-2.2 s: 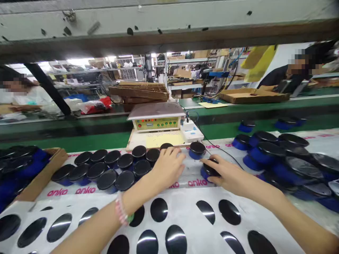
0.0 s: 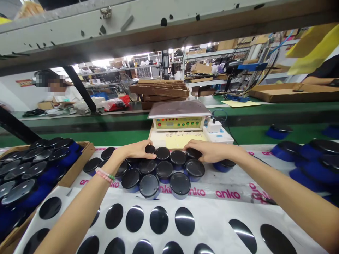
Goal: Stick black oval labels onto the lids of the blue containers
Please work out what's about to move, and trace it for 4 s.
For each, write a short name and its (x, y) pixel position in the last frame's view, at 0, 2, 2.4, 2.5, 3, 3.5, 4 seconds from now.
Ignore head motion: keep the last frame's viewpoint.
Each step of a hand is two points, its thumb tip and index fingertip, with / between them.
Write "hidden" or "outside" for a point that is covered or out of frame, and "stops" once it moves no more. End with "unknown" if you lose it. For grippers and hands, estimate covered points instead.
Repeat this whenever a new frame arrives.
blue container with black lid: (150, 151) (134, 158) stops
blue container with black lid: (195, 169) (195, 169) (195, 169) (195, 169) (195, 169) (195, 169) (188, 181)
black oval label: hidden (190, 221) (246, 240) (243, 210) (186, 252) (214, 182) (202, 165)
white label backing sheet: (135, 233) (120, 225) (113, 238) (116, 237) (122, 244) (116, 236) (116, 236)
left hand: (156, 156)/(154, 147) (165, 226)/(163, 205) (165, 231)/(163, 207) (165, 233)/(164, 208) (166, 230)/(165, 211) (187, 205)/(179, 183) (197, 194)/(185, 171)

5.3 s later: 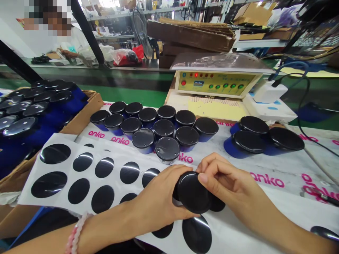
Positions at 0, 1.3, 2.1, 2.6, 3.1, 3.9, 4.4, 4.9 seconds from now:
blue container with black lid: (190, 192) (189, 193) (215, 153) stops
blue container with black lid: (282, 142) (282, 142) (282, 142) (282, 142) (265, 207) (190, 192) (188, 196) (190, 197)
black oval label: (194, 192) (192, 192) (217, 149) stops
black oval label: (197, 234) (197, 234) (193, 234) hidden hidden (208, 190) (196, 197) (191, 197)
left hand: (197, 213)/(198, 174) (199, 216)/(195, 174) (175, 207)/(164, 196) (230, 180)/(225, 175) (265, 246)/(273, 195) (171, 205)/(194, 183) (189, 225)/(187, 173) (190, 219)/(191, 176)
right hand: (201, 172)/(209, 187) (200, 192)/(195, 158) (209, 243)/(190, 233) outside unknown

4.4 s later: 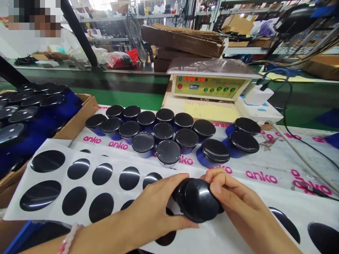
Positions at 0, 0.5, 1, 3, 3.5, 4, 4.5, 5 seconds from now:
blue container with black lid: (191, 198) (193, 200) (193, 201) (249, 168) stops
black oval label: (200, 200) (195, 200) (195, 201) (254, 162) stops
black oval label: hidden hidden hidden (238, 195) (207, 126) (206, 127) stops
left hand: (194, 228)/(189, 176) (195, 223)/(193, 178) (193, 223)/(191, 178) (182, 187)/(178, 188) (205, 137)/(199, 106) (203, 137)/(202, 109) stops
right hand: (213, 182)/(215, 197) (206, 185)/(212, 199) (205, 188)/(212, 199) (250, 183)/(250, 175) (209, 113)/(211, 120) (206, 116)/(211, 122) (207, 119)/(211, 122) (206, 119)/(211, 123)

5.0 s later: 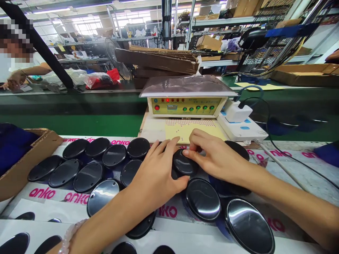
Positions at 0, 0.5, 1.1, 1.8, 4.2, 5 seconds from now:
black oval label: hidden outside outside (125, 217) (139, 217) hidden
left hand: (183, 174)/(180, 139) (156, 206)/(162, 170) (146, 230)/(139, 198) (147, 234)/(120, 183) (151, 235)/(148, 202) (162, 194)/(156, 166)
right hand: (185, 150)/(191, 156) (189, 246)/outside outside (130, 188)/(147, 198) unknown

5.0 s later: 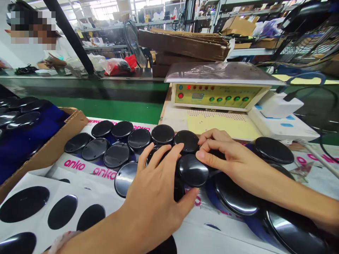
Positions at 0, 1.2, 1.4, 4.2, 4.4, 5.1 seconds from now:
white label backing sheet: (90, 226) (90, 226) (90, 226) (90, 226) outside (101, 229)
left hand: (191, 181)/(186, 153) (193, 186)/(197, 158) (194, 192)/(213, 172) (131, 219)/(141, 207) outside outside/(118, 253)
right hand: (197, 151)/(205, 162) (225, 142)/(220, 143) outside (294, 202)/(271, 187) outside unknown

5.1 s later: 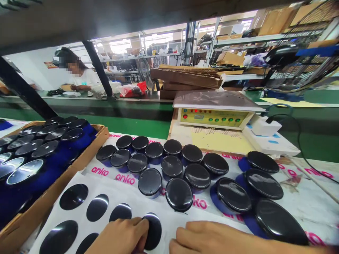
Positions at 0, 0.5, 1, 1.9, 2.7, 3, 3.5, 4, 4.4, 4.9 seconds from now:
black oval label: (178, 250) (180, 250) (208, 139) (195, 152) stops
white label backing sheet: (122, 229) outside (119, 247) hidden hidden hidden hidden (106, 238) (105, 243) (107, 236)
left hand: outside/(139, 250) outside/(141, 252) (172, 188)/(170, 172) (190, 163)/(188, 134) (191, 163)/(189, 135) (190, 163)/(189, 135) (191, 161)/(191, 137) (131, 232)/(123, 241) (124, 231)/(120, 241) (157, 162)/(163, 160)

